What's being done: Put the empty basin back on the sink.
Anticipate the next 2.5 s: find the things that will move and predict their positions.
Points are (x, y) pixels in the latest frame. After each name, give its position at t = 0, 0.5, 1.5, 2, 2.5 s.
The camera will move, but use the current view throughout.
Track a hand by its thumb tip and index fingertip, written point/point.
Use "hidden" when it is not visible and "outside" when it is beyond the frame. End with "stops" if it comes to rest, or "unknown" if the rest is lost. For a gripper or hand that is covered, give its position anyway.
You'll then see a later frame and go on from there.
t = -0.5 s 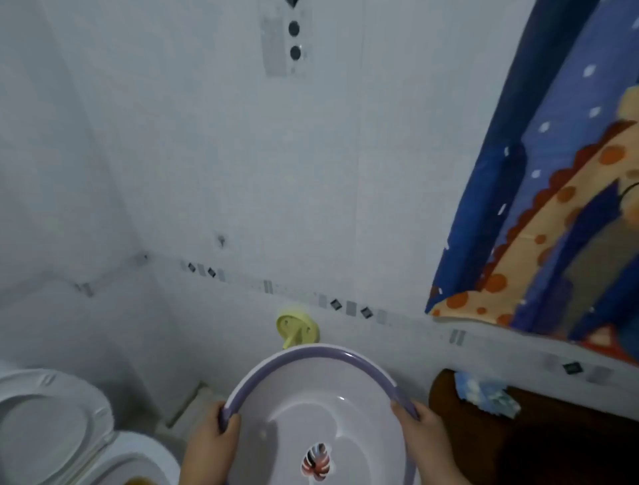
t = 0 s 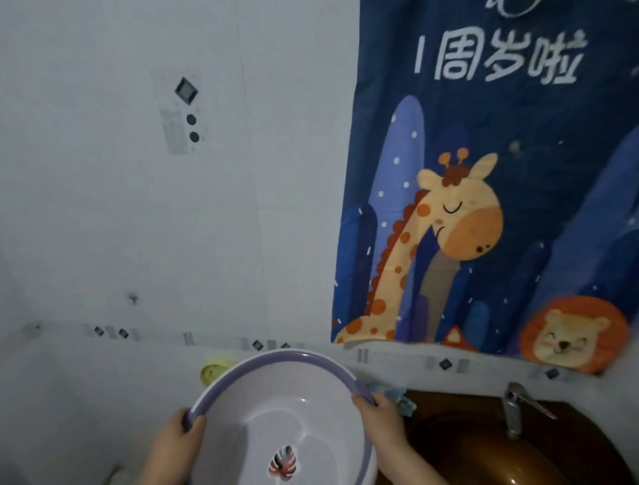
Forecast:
white plastic basin with purple rim: (284, 435) (321, 401) outside outside outside
left hand: (202, 420)/(200, 422) (246, 400)/(240, 403) (407, 435)/(399, 439) (436, 458)/(431, 478) (439, 481)/(424, 480)
right hand: (352, 397)/(352, 408) (395, 390)/(398, 402) outside outside outside

